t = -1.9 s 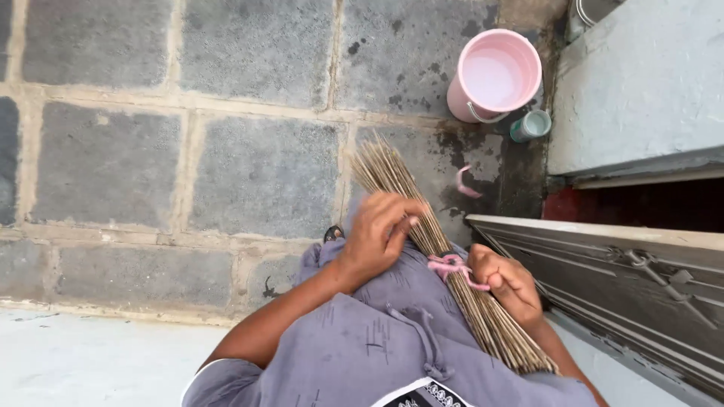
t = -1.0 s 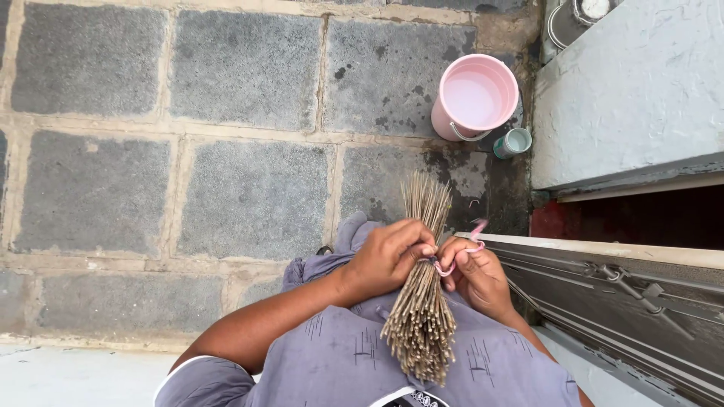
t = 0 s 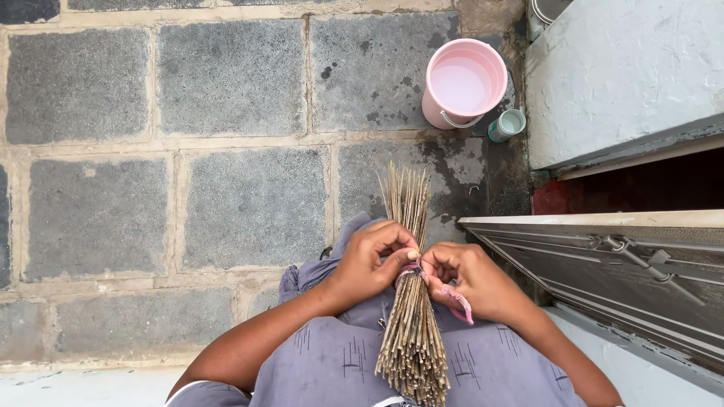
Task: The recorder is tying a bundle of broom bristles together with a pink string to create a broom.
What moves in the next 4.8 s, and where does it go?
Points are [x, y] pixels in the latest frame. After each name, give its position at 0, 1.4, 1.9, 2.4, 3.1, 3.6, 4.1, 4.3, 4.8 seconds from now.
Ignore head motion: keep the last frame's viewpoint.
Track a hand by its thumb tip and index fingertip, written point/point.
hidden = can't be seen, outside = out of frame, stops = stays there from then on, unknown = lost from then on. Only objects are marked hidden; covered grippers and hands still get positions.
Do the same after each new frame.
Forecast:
bundle of straw broom bristles: [411, 280] [416, 278] [414, 276] [419, 262] [419, 271] [417, 271] [415, 269] stops
pink string: [421, 275] [424, 268] [421, 269] [429, 246] [425, 245] [427, 243] [415, 244] [416, 245] [415, 251]
left hand: [414, 253]/[410, 249] [417, 270]/[416, 261] [413, 264]/[409, 259] [420, 229]/[419, 231] [430, 233]/[430, 222] [438, 249]/[437, 229] [429, 232]/[421, 240] [428, 231]/[418, 239] [431, 243]/[419, 238]
right hand: [427, 284]/[433, 280] [434, 282]/[436, 274] [437, 271]/[431, 271] [449, 233]/[426, 235] [432, 230]/[423, 232] [434, 231]/[427, 227] [429, 249]/[432, 237] [426, 247]/[427, 238] [419, 246]/[409, 244]

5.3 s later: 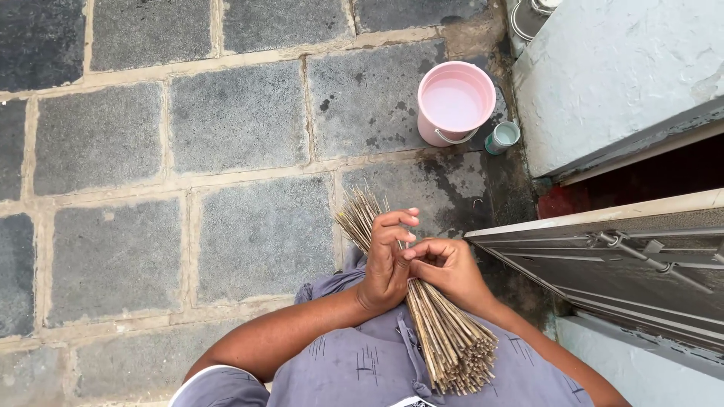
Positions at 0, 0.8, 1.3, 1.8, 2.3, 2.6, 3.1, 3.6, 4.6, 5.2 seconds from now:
bundle of straw broom bristles: [414, 287] [418, 251] [399, 247] [405, 267] [410, 276] [411, 275] [409, 280] [413, 284] [417, 295] [417, 299]
pink string: [409, 271] [416, 216] [429, 256] [412, 263] [421, 269] [428, 269] [426, 271] [424, 284] [418, 289] [425, 292]
left hand: [409, 247]/[409, 236] [428, 279]/[447, 255] [420, 285]/[419, 247] [411, 279]/[395, 241] [415, 266]/[407, 252] [416, 250]/[411, 257] [428, 242]/[430, 261] [425, 254]/[426, 265] [424, 266]/[428, 271] [426, 270]/[426, 277]
right hand: [411, 264]/[404, 257] [423, 228]/[419, 235] [433, 256]/[430, 259] [417, 265]/[415, 263] [424, 265]/[423, 257] [434, 262]/[431, 257] [441, 249]/[440, 242] [433, 264]/[429, 248] [436, 276]/[426, 266] [439, 272]/[435, 280]

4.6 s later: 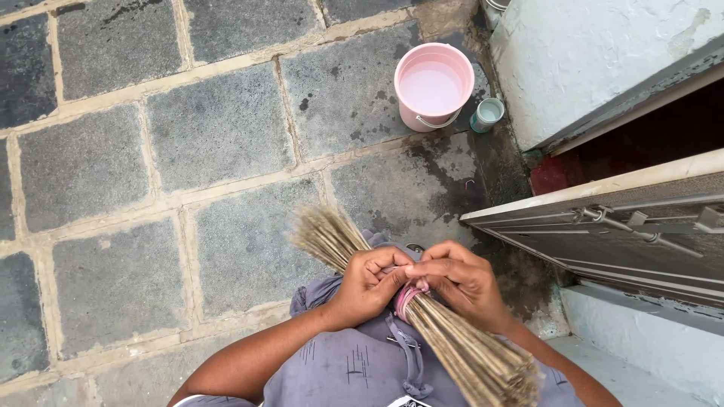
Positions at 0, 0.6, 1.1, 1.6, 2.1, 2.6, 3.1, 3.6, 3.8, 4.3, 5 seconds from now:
bundle of straw broom bristles: [407, 301] [409, 304] [409, 306] [416, 298] [422, 293] [419, 288] [422, 287] [417, 284] [418, 284] [429, 280] [423, 282]
pink string: [408, 294] [416, 296] [414, 299] [418, 283] [421, 285] [427, 275] [428, 270] [429, 259] [416, 252] [420, 249] [405, 263]
left hand: [412, 271]/[416, 275] [414, 274]/[416, 281] [416, 271]/[411, 283] [406, 269]/[388, 285] [404, 284]/[378, 295] [408, 282]/[385, 290] [421, 277]/[387, 290] [417, 275]/[388, 290] [413, 267]/[389, 280] [424, 275]/[401, 290] [411, 266]/[415, 268]
right hand: [425, 279]/[414, 270] [428, 274]/[425, 282] [441, 266]/[434, 275] [460, 248]/[456, 261] [473, 252]/[478, 260] [462, 293]/[433, 262] [456, 244]/[435, 242] [438, 243]/[436, 236] [428, 257]/[427, 255] [419, 248]/[420, 245] [421, 270]/[421, 265]

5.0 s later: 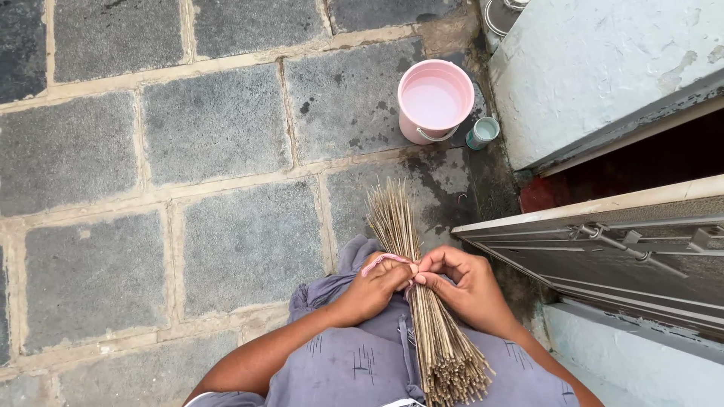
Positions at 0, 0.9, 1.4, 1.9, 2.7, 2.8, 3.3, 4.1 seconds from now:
pink string: [405, 269] [419, 270] [422, 267] [423, 266] [422, 282] [421, 282] [416, 283] [428, 281]
left hand: [410, 272]/[413, 275] [410, 272]/[412, 261] [419, 275]/[416, 266] [424, 277]/[421, 269] [420, 273]/[424, 271] [418, 269]/[423, 268] [422, 271]/[430, 269] [427, 273]/[427, 270]
right hand: [422, 277]/[421, 272] [429, 263]/[427, 259] [429, 267]/[427, 264] [431, 278]/[427, 267] [435, 280]/[434, 271] [433, 280]/[433, 273] [432, 284]/[434, 275] [437, 279]/[442, 272]

